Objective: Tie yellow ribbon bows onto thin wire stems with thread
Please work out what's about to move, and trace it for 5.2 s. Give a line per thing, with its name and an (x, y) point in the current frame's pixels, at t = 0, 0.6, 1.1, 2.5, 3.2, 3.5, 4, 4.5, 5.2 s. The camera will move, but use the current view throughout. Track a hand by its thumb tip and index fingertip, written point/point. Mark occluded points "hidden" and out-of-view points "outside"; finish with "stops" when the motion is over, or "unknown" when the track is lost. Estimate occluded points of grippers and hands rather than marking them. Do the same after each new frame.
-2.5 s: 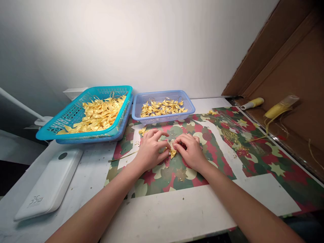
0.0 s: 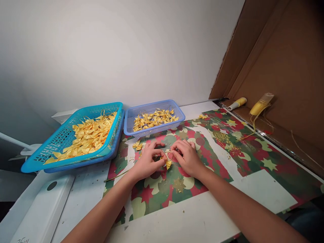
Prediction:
yellow ribbon bow: (169, 163) (168, 164) (169, 166) (169, 167) (169, 167) (168, 161) (168, 156) stops
pink thread snips: hidden (176, 149) hidden hidden hidden (180, 150) (185, 140) (177, 153) (177, 152)
left hand: (165, 159)/(165, 163) (165, 159)/(165, 164) (166, 161)/(166, 166) (169, 162)/(167, 167) (167, 160)/(166, 167) (165, 156)/(164, 162) (164, 151)/(164, 156) stops
right hand: (173, 150)/(173, 154) (175, 148)/(172, 147) (172, 157)/(171, 161) (169, 160)/(164, 161) (172, 156)/(173, 159) (179, 149)/(183, 147) (187, 140)/(184, 143) (177, 152)/(177, 156) (177, 152)/(175, 153)

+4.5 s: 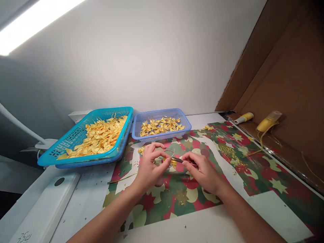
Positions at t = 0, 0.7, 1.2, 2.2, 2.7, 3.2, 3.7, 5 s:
yellow ribbon bow: (173, 163) (174, 163) (175, 164) (173, 156) (177, 161) (177, 166) (179, 166) (180, 173)
pink thread snips: (183, 162) (183, 161) (192, 154) (213, 148) (215, 157) stops
left hand: (169, 157)/(169, 162) (170, 158)/(170, 164) (171, 158)/(171, 165) (172, 158)/(169, 156) (175, 164)/(172, 157) (176, 166)/(174, 172) (176, 168)/(173, 176) (175, 170)/(173, 180)
right hand: (183, 161)/(182, 165) (183, 162)/(181, 162) (183, 158)/(185, 156) (211, 147)/(213, 147) (181, 165)/(182, 171) (180, 167)/(185, 175) (184, 169)/(187, 177) (185, 173)/(190, 178)

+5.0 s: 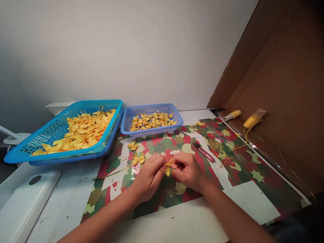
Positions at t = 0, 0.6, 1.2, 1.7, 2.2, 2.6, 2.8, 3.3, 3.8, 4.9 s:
yellow ribbon bow: (169, 167) (168, 165) (168, 166) (168, 162) (169, 169) (166, 170) (167, 162) (152, 128) hidden hidden
left hand: (164, 164)/(162, 175) (164, 166)/(160, 174) (161, 171)/(159, 176) (166, 165)/(162, 176) (167, 168)/(162, 177) (161, 162)/(162, 170) (171, 167)/(169, 164) (157, 127)/(155, 126) (142, 160)/(145, 157) (120, 168)/(120, 170)
right hand: (174, 167)/(179, 172) (173, 166)/(177, 175) (174, 165)/(175, 172) (176, 167)/(174, 169) (172, 166)/(173, 174) (171, 164)/(172, 173) (172, 161)/(173, 168) (174, 153)/(174, 149) (169, 159)/(167, 159) (164, 162)/(164, 165)

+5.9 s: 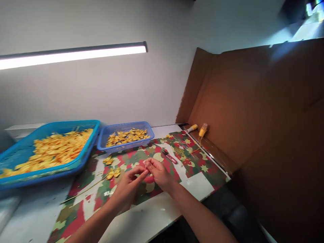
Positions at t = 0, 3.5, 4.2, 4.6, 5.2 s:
length of yellow thread: hidden (220, 158) (225, 151) (155, 169) (115, 188)
left hand: (149, 171)/(150, 175) (161, 184)/(161, 186) (165, 187)/(166, 188) (152, 165)/(155, 162) (98, 158)/(95, 164)
right hand: (146, 160)/(146, 168) (215, 141)/(216, 142) (229, 132)/(224, 134) (153, 163)/(153, 168) (140, 182)/(142, 186)

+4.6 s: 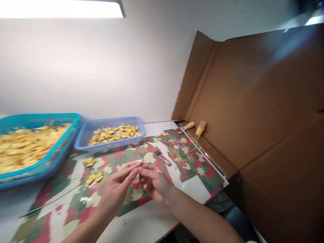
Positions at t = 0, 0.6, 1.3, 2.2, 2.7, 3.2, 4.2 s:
length of yellow thread: (139, 177) (93, 200) (100, 203) (96, 199) (85, 204) (88, 204) (100, 193)
left hand: (138, 171)/(143, 166) (68, 161)/(64, 169) (45, 163)/(36, 171) (17, 165)/(14, 171) (5, 169)/(2, 172) (1, 166)/outside (104, 183)/(101, 194)
right hand: (139, 169)/(139, 173) (123, 189)/(125, 194) (154, 188)/(158, 193) (152, 196)/(152, 203) (134, 199)/(131, 195) (126, 188)/(126, 193) (96, 185)/(98, 185)

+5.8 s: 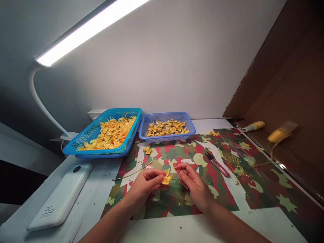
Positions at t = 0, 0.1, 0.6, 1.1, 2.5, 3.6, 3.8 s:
yellow ribbon bow: (167, 178) (166, 177) (166, 177) (167, 184) (165, 176) (168, 188) (167, 188)
left hand: (165, 175)/(165, 175) (167, 180)/(165, 173) (170, 182)/(164, 169) (166, 187)/(168, 184) (166, 178)/(164, 176) (168, 194)/(167, 180) (168, 197)/(168, 181)
right hand: (180, 170)/(176, 170) (179, 171)/(175, 170) (178, 175)/(177, 180) (173, 184)/(173, 188) (178, 178)/(176, 183) (174, 187)/(171, 192) (175, 188)/(172, 192)

